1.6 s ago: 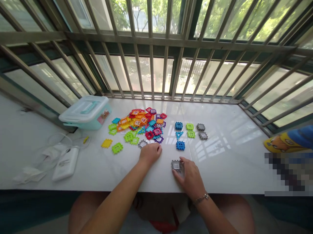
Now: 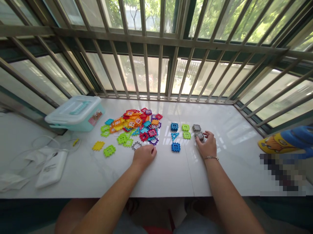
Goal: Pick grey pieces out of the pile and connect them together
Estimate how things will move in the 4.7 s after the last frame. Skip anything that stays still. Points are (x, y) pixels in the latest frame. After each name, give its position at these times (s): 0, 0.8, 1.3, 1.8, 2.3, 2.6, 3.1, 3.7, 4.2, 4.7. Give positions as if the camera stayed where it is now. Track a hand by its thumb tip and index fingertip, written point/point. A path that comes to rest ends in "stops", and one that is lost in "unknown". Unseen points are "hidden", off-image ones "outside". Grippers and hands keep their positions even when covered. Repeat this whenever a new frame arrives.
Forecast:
grey square building piece: (136, 146) (136, 146) (136, 146) (136, 146) (136, 146) (136, 146) (136, 145) (154, 159) (153, 161) (151, 162)
left hand: (154, 148)/(152, 152) (154, 148)/(152, 152) (154, 148)/(152, 152) (154, 148)/(152, 152) (154, 148)/(152, 153) (154, 148)/(152, 153) (151, 149)/(151, 150) (153, 164)/(153, 157) (158, 168)/(150, 163) (154, 166)/(152, 159)

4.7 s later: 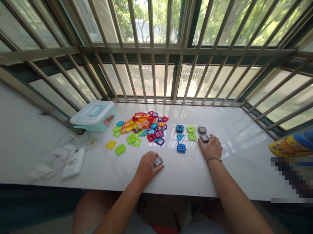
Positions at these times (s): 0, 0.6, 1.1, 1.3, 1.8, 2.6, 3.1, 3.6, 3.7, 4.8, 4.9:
grey square building piece: (158, 161) (156, 159) (158, 161) (160, 161) (161, 158) (161, 158) (163, 158) (165, 158) (166, 157) (205, 137) (205, 137)
left hand: (161, 164)/(158, 158) (156, 158)/(153, 158) (157, 159)/(154, 158) (158, 160)/(155, 158) (156, 158)/(156, 155) (158, 160)/(157, 158) (158, 160)/(158, 159) (155, 140)/(154, 143) stops
right hand: (200, 139)/(210, 135) (199, 144)/(207, 137) (159, 173)/(161, 159) (159, 167)/(160, 157) (161, 164)/(165, 154) (161, 165)/(164, 154) (161, 164)/(165, 153) (163, 163)/(168, 153) (165, 163)/(170, 153) (202, 140)/(211, 132) (202, 140)/(210, 132)

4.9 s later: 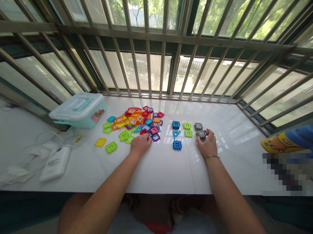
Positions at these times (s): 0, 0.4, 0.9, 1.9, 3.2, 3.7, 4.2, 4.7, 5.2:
right hand: (198, 137)/(207, 129) (198, 137)/(206, 129) (198, 136)/(207, 129) (197, 136)/(207, 130) (197, 136)/(207, 130) (198, 136)/(204, 132) stops

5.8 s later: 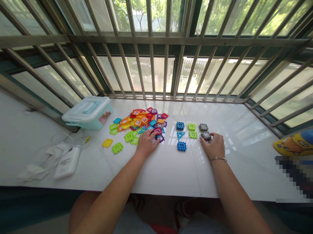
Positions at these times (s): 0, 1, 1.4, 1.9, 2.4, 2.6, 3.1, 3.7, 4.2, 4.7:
grey square building piece: hidden hidden hidden hidden hidden hidden hidden (166, 136) (171, 152) (169, 159)
left hand: (159, 139)/(157, 133) (155, 137)/(152, 137) (157, 137)/(154, 133) (150, 136)/(152, 133) (157, 137)/(157, 133) (163, 141)/(163, 135) (166, 140)/(163, 130) (164, 151)/(169, 142) (166, 165)/(171, 158) (168, 165)/(167, 157)
right hand: (202, 138)/(209, 135) (202, 138)/(209, 135) (202, 138)/(209, 135) (202, 138)/(209, 135) (202, 138)/(210, 135) (201, 138)/(208, 134) (201, 137)/(208, 134) (201, 137)/(208, 134) (202, 137)/(208, 134) (208, 138)/(212, 135)

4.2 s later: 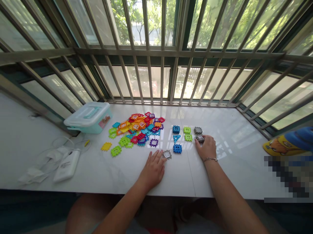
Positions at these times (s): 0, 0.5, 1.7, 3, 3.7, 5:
grey square building piece: (167, 155) (165, 161) (172, 167) (201, 135) (201, 137) (201, 138)
right hand: (197, 140)/(202, 137) (202, 140)/(205, 137) (167, 169)/(170, 159) (198, 139)/(206, 134) stops

